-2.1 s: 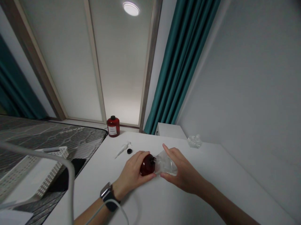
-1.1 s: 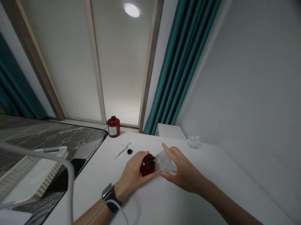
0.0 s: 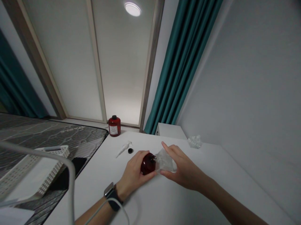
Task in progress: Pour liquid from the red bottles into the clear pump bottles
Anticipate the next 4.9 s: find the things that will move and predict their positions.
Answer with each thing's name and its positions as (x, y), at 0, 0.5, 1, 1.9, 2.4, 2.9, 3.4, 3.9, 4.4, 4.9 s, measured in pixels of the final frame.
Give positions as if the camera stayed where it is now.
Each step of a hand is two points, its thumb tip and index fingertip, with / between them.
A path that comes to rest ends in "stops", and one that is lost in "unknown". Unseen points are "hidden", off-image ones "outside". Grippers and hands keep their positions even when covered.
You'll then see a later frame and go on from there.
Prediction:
right hand: (162, 171)/(160, 141) (162, 171)/(159, 142) (162, 170)/(159, 141) (163, 171)/(159, 142) (162, 170)/(159, 143) (162, 170)/(158, 141) (162, 170)/(157, 141) (162, 169)/(157, 141) (162, 169)/(158, 148) (162, 169)/(158, 149)

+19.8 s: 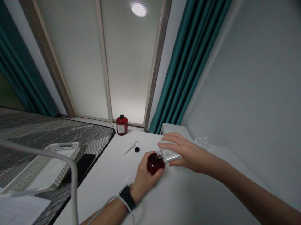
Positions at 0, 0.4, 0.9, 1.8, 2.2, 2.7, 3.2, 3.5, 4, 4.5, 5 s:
dark red bottle: (156, 164) (156, 164) (156, 166) (157, 167) (159, 161) (163, 153) (165, 150) stops
clear square pump bottle: (170, 152) (170, 151) (172, 154) (175, 154) (176, 152) (178, 146) (169, 129) stops
left hand: (160, 167)/(155, 153) (160, 168)/(156, 153) (161, 171)/(157, 155) (162, 177)/(157, 153) (157, 162)/(159, 148) (161, 152)/(166, 143) (158, 130)/(159, 127) (163, 128)/(163, 122) (165, 131)/(165, 121) (165, 134)/(167, 122) (165, 136)/(168, 123)
right hand: (168, 166)/(157, 148) (169, 166)/(157, 149) (172, 167)/(160, 141) (173, 157)/(179, 149) (175, 155)/(180, 148) (176, 149)/(182, 142) (168, 134)/(173, 124) (166, 135)/(170, 123) (172, 135)/(175, 121) (171, 136)/(172, 124) (171, 137)/(172, 123)

